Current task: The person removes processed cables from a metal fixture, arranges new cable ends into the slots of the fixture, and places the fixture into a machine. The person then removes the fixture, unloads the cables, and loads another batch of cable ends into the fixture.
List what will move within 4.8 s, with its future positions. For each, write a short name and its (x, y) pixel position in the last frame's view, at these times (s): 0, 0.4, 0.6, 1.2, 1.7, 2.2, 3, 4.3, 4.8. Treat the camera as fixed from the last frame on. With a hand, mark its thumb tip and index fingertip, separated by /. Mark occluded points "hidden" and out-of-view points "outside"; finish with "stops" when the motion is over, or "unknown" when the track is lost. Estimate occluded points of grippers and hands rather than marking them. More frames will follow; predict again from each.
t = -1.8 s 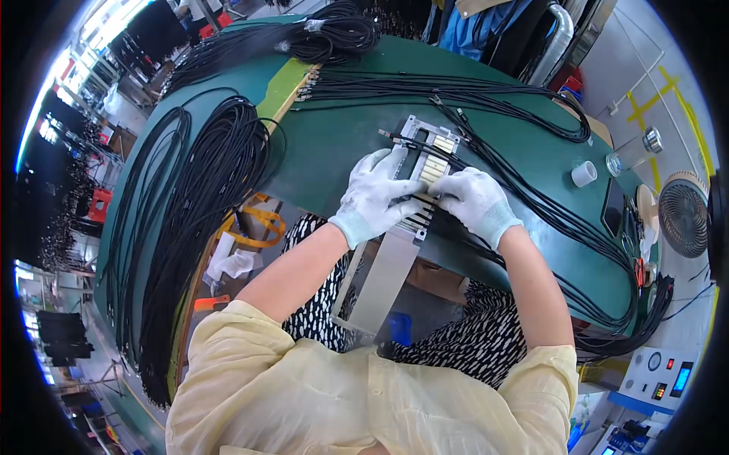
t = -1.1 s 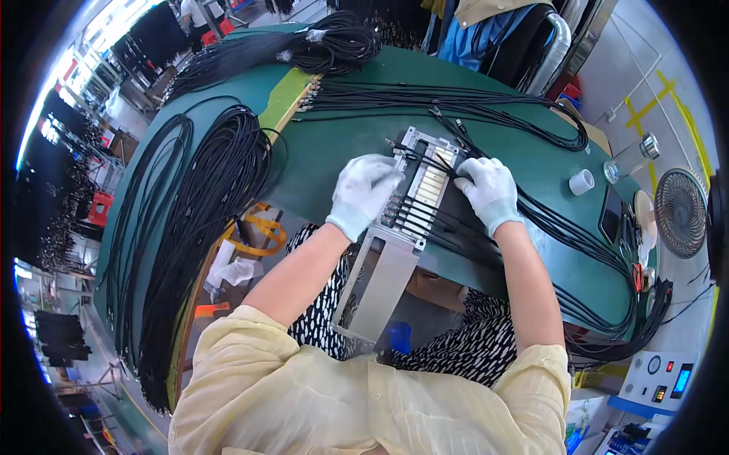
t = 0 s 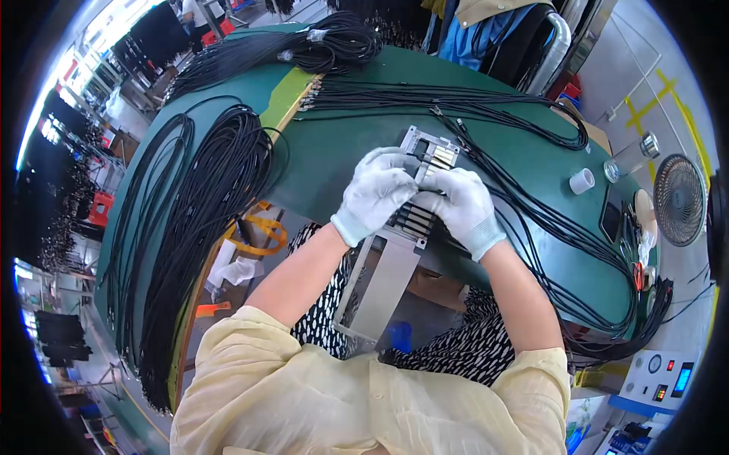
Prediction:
left hand: (411, 190)/(411, 186) (387, 170)/(384, 168) (385, 169)/(385, 163) (417, 204)/(429, 186) (402, 176)/(396, 173) (405, 181)/(408, 180) (386, 169)/(388, 161) (413, 178)/(411, 172) (394, 163)/(395, 156)
right hand: (422, 200)/(425, 186) (441, 202)/(443, 192) (449, 198)/(450, 196) (444, 203)/(451, 200) (471, 173)/(478, 174) (429, 195)/(433, 183) (455, 191)/(460, 191) (432, 193)/(432, 181) (458, 185)/(459, 183)

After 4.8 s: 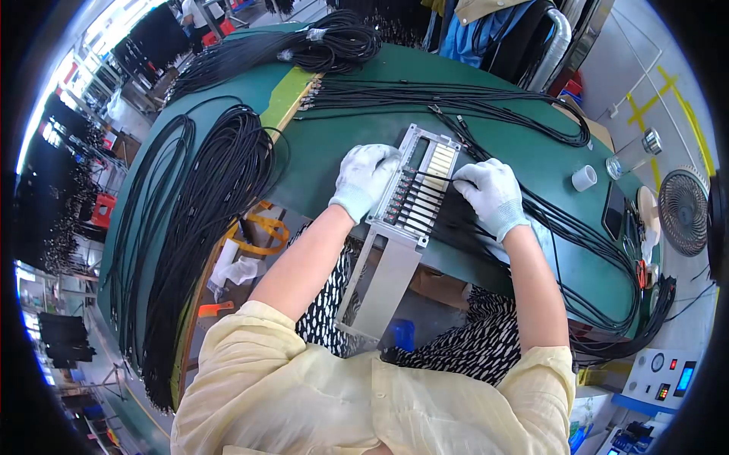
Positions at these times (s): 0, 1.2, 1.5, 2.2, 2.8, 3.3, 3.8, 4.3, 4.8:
left hand: (394, 161)/(395, 154) (418, 169)/(413, 163) (416, 175)/(415, 165) (393, 158)/(392, 151) (415, 177)/(421, 163) (425, 201)/(431, 190) (421, 192)/(424, 181) (421, 180)/(421, 173) (419, 178)/(420, 173)
right hand: (459, 183)/(460, 181) (459, 174)/(461, 167) (425, 188)/(430, 174) (463, 179)/(467, 180) (456, 183)/(463, 183) (477, 173)/(485, 167) (465, 172)/(475, 169) (426, 193)/(432, 172) (429, 189)/(433, 177)

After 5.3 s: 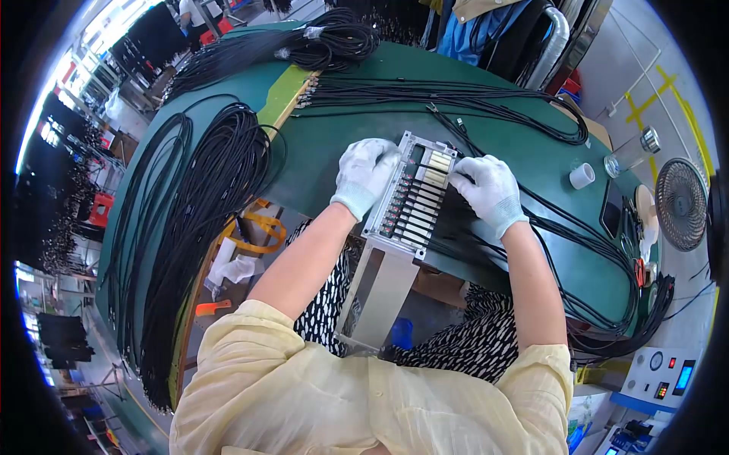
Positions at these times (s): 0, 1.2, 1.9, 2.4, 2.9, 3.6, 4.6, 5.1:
bunch of black cables: (547, 230) (549, 230) (548, 229) (548, 230) (545, 232) (559, 230) stops
left hand: (394, 156)/(393, 151) (419, 164)/(413, 151) (399, 154)/(394, 152) (391, 152)/(393, 148) (429, 191)/(436, 173) (397, 141)/(395, 137) (393, 142)/(394, 140) (433, 187)/(439, 167)
right hand: (454, 178)/(458, 174) (468, 171)/(473, 165) (450, 177)/(456, 172) (463, 179)/(468, 178) (463, 161)/(473, 158) (486, 167)/(485, 163) (495, 172)/(496, 167) (485, 180)/(488, 177)

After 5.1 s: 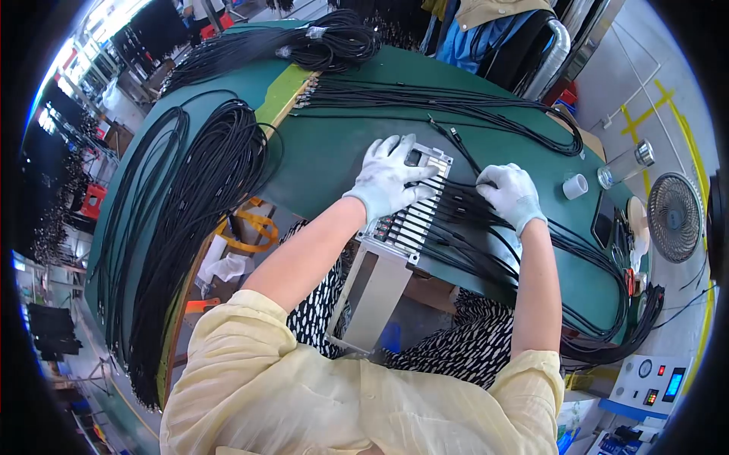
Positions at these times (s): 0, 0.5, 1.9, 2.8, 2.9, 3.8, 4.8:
bunch of black cables: (554, 241) (548, 237) (542, 236) (540, 237) (540, 236) (540, 236) (537, 245)
left hand: (428, 193)/(435, 173) (424, 188)/(431, 175) (399, 146)/(395, 144) (428, 181)/(434, 170) (430, 185)/(434, 169) (405, 143)/(399, 144) (400, 148)/(392, 141)
right hand: (480, 188)/(483, 185) (478, 166)/(486, 161) (463, 173)/(466, 172) (473, 161)/(478, 153) (473, 168)/(474, 159) (457, 170)/(457, 162) (462, 176)/(450, 167)

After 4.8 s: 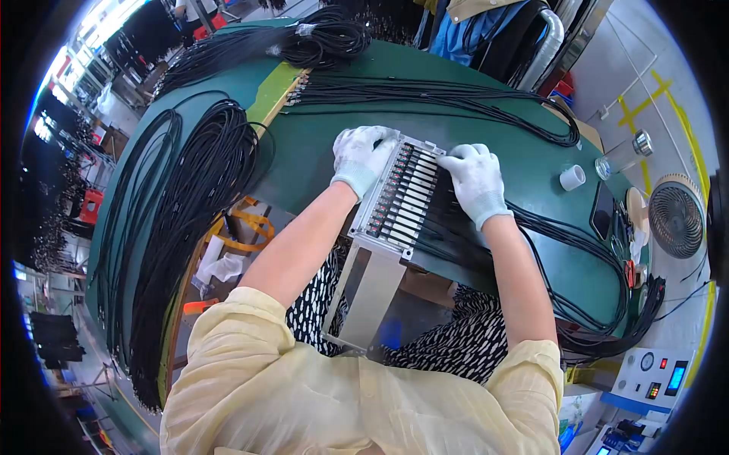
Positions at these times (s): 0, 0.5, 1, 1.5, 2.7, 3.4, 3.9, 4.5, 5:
left hand: (392, 142)/(383, 135) (390, 141)/(388, 135) (387, 147)/(391, 141) (421, 175)/(424, 161) (381, 138)/(384, 125) (407, 168)/(404, 140) (396, 175)/(410, 151) (394, 168)/(404, 140) (498, 372)/(529, 312)
right hand: (455, 169)/(443, 160) (434, 166)/(428, 147) (417, 280)/(394, 256) (364, 328)/(338, 310) (401, 172)/(419, 142) (371, 271)/(389, 226) (561, 422)/(566, 412) outside outside

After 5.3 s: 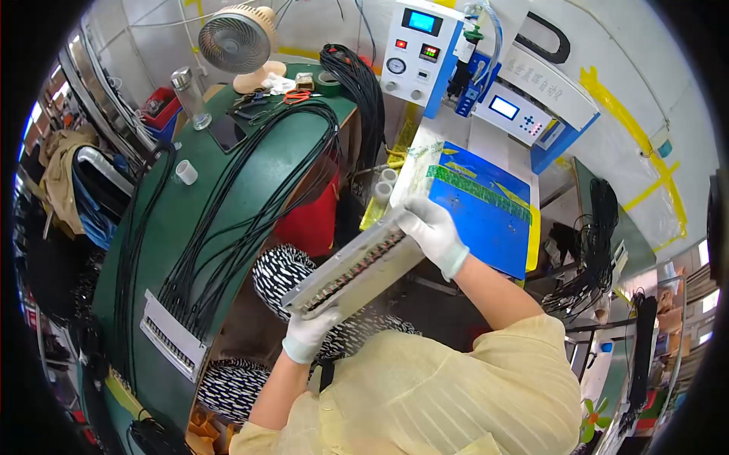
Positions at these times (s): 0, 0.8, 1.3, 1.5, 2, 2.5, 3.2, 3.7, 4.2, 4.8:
slotted metal cable fixture: (174, 337) (174, 337) (174, 337) (174, 337) (174, 337) (168, 330) (137, 234) (681, 124) (495, 189) (488, 195)
slotted metal cable fixture: (355, 268) (328, 284) (330, 282) (332, 279) (228, 336) (192, 350) (200, 340) (181, 310) stops
bunch of black cables: (245, 216) (245, 216) (245, 216) (245, 216) (245, 216) (245, 216) (259, 204) (563, 217) (489, 247) (473, 256)
bunch of black cables: hidden hidden hidden hidden (285, 345) (264, 347) (280, 346) (276, 311) stops
left hand: (335, 313)/(322, 278) (312, 322)/(300, 295) (315, 321)/(303, 294) (318, 320)/(306, 291) (237, 365)/(231, 334) (207, 364)/(202, 349) (198, 369)/(190, 347) (166, 333)/(169, 316) (167, 334)/(170, 320) (168, 335)/(171, 321)
right hand: (397, 213)/(394, 211) (437, 200)/(458, 182) (472, 183)/(497, 176) (423, 177)/(441, 157) (201, 234)/(194, 222) (144, 334)/(146, 309) (167, 207)/(165, 159) (649, 122)/(638, 118) (523, 191)/(528, 202) (512, 193)/(523, 205)

